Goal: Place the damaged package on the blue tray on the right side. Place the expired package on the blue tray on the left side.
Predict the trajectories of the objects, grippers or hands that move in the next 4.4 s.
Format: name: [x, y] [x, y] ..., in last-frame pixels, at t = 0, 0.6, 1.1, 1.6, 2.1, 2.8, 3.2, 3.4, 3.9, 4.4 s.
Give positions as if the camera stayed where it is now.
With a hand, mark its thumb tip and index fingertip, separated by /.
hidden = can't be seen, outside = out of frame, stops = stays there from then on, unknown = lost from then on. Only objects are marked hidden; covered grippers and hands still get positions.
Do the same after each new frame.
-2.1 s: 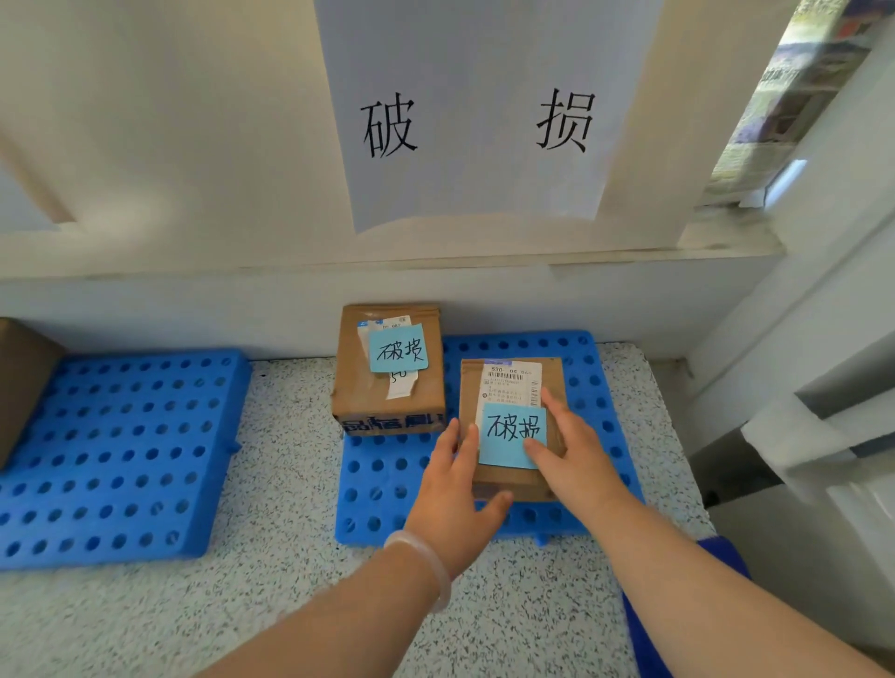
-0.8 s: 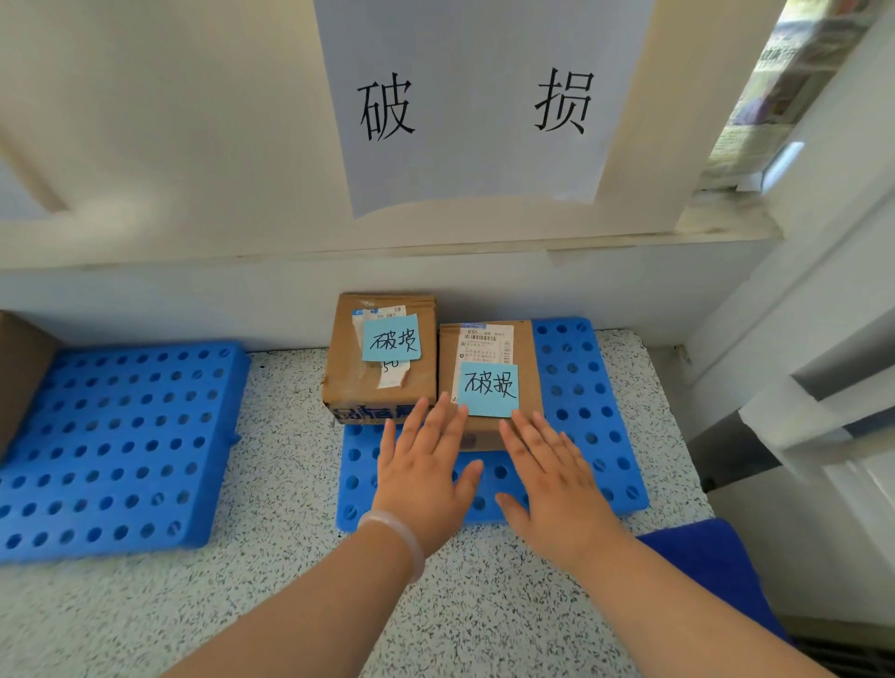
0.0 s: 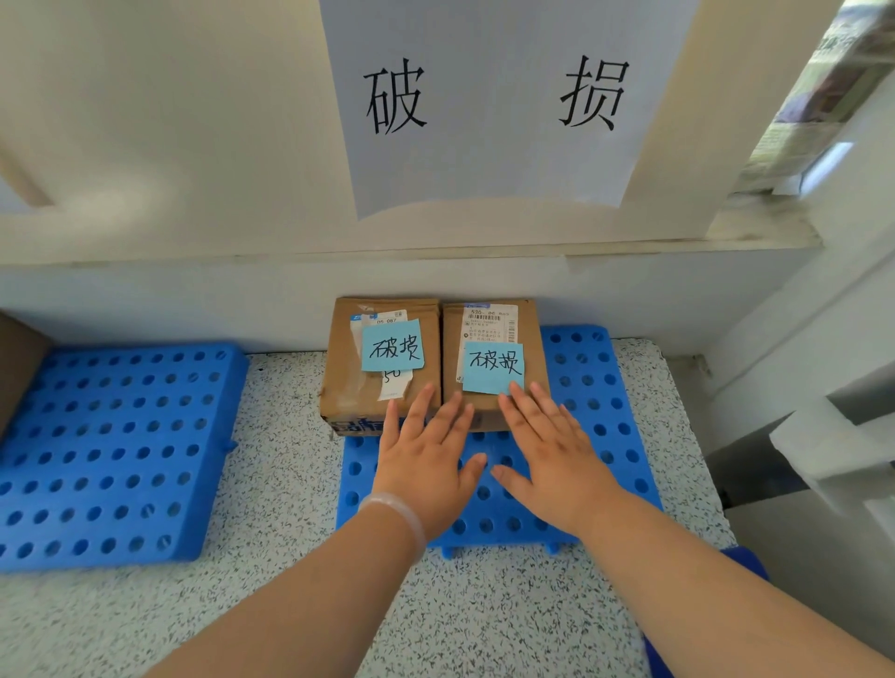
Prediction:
left hand: [484, 451]/[471, 392] [486, 490]/[472, 405] outside/[531, 674] unknown
right hand: [496, 462]/[506, 388] [498, 529]/[527, 410] outside unknown

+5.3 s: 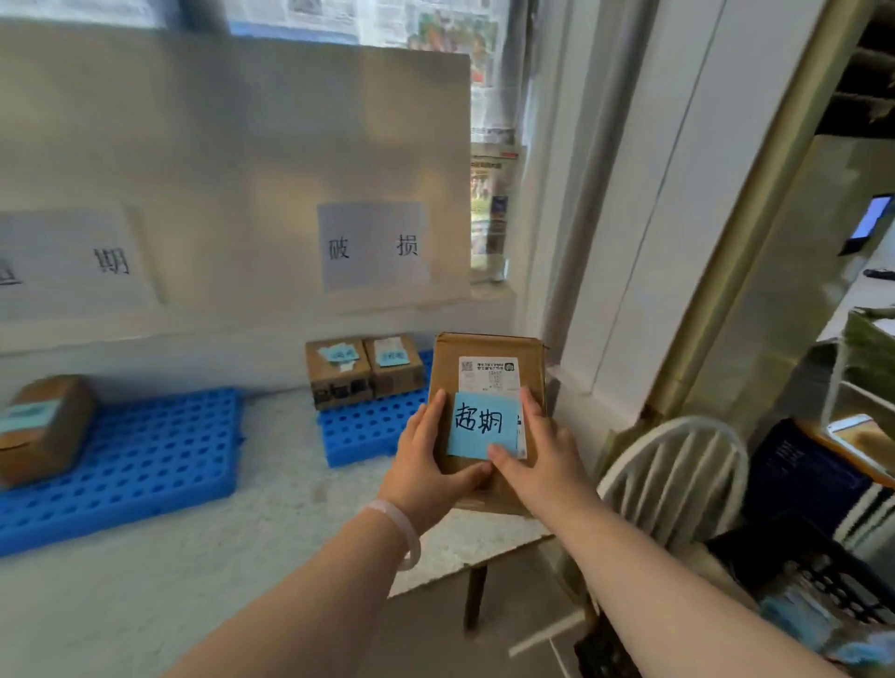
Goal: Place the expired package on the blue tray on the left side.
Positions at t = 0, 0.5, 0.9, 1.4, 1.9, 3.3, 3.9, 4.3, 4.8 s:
wide cardboard box with blue 'expired' note: [487, 419] [185, 445] [92, 458] [91, 429] [96, 424] [90, 415] stops
left hand: [490, 465]/[438, 388] [148, 485]/[100, 420] [51, 491]/outside [63, 441]/[11, 410] [63, 426]/[34, 404] [47, 465]/[41, 426] [50, 459]/[41, 414] [49, 454]/[41, 411] [69, 455]/[53, 402]
right hand: [490, 438]/[531, 380] [150, 466]/[201, 399] [54, 471]/[102, 408] [65, 426]/[103, 382] [71, 417]/[109, 382] [64, 465]/[70, 414] [72, 455]/[75, 403] [56, 452]/[67, 403] [51, 469]/[82, 405]

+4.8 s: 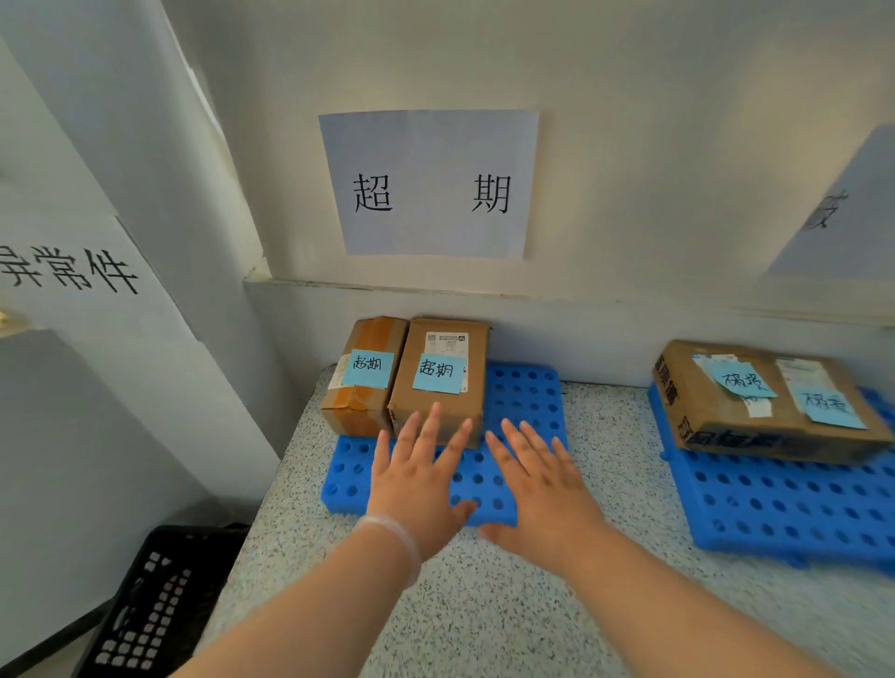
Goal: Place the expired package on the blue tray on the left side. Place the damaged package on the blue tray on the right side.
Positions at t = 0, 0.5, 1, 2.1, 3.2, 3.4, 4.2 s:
left hand: [477, 489]/[466, 411] [680, 575]/[675, 452] outside unknown
right hand: [472, 517]/[493, 422] [657, 624]/[737, 496] outside unknown

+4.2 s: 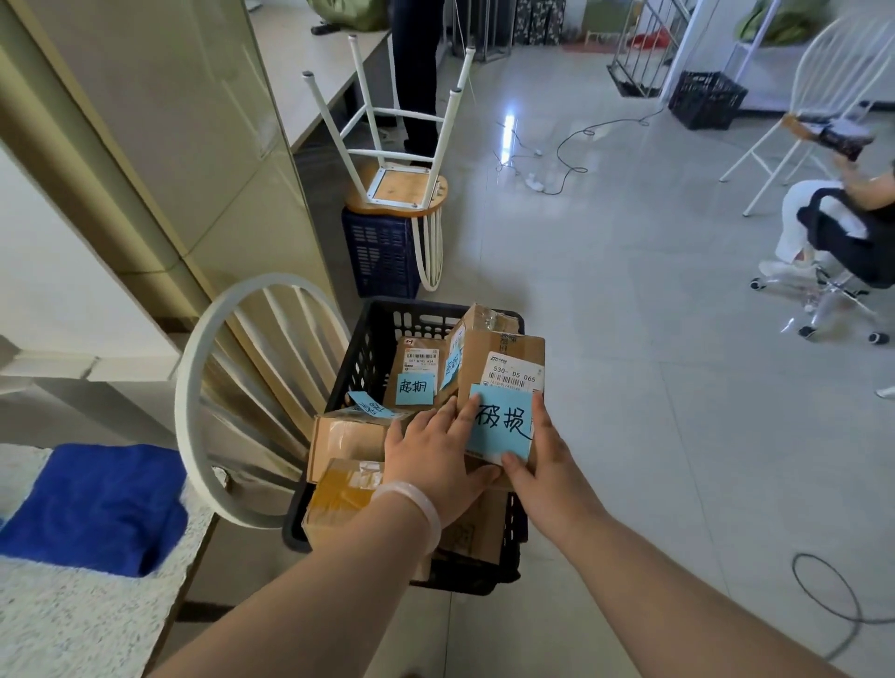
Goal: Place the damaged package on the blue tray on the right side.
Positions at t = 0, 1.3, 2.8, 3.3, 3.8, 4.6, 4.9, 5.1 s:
narrow cardboard box with blue 'damaged' note: [501, 410] [199, 527] outside outside outside outside outside outside
left hand: [500, 455]/[475, 381] outside outside outside outside outside outside outside
right hand: [502, 448]/[540, 384] outside/[193, 517] outside outside outside outside outside outside

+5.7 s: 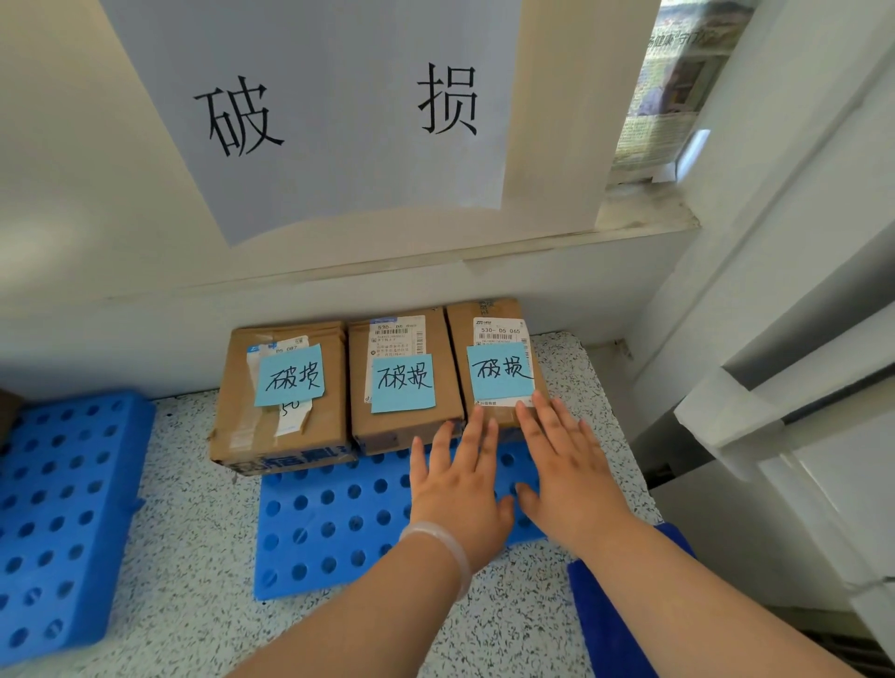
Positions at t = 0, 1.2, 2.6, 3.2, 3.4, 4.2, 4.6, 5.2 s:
left hand: [512, 483]/[490, 411] [367, 465]/[329, 400] unknown
right hand: [512, 476]/[526, 396] [466, 471]/[483, 392] unknown

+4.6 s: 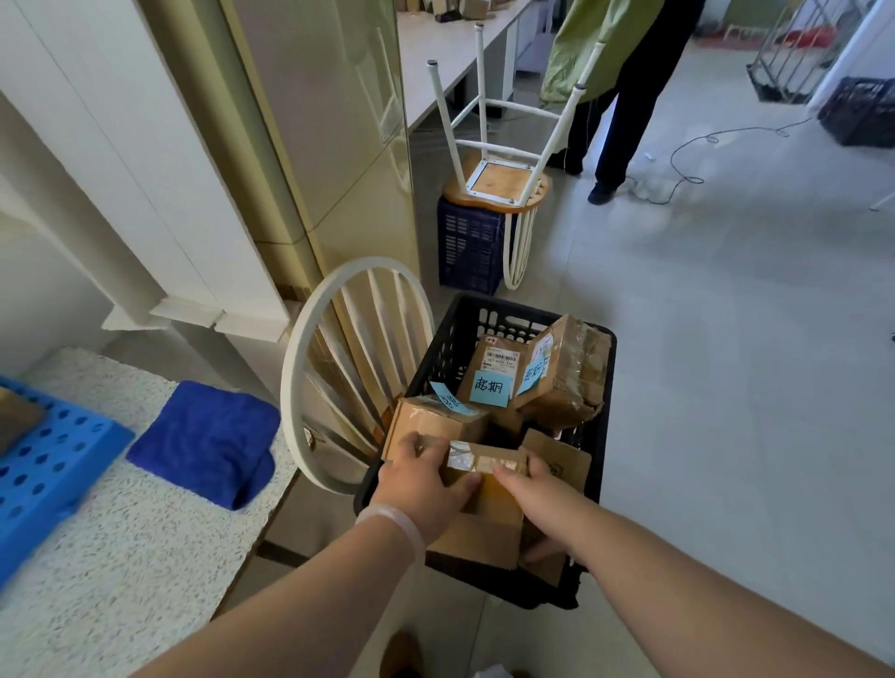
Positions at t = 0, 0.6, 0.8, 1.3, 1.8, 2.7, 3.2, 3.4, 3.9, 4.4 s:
yellow-taped box with blue 'damaged' note: [474, 500] [509, 433] [513, 427] [519, 411] [532, 406] [525, 388] [480, 419] [428, 438] [32, 577] outside
left hand: [476, 468]/[448, 430] [508, 404]/[432, 357] [493, 382]/[438, 364] [521, 388]/[446, 356] [489, 363]/[445, 357] [491, 385]/[465, 386] [462, 431]/[407, 376] [441, 444]/[372, 383] [114, 582]/[12, 504] outside
right hand: [491, 461]/[521, 442] [523, 416]/[549, 372] [525, 421]/[547, 370] [558, 373]/[563, 349] [562, 373]/[573, 336] [526, 388]/[579, 330] [486, 393]/[521, 315] [451, 397]/[434, 357] [125, 539]/[61, 479] outside

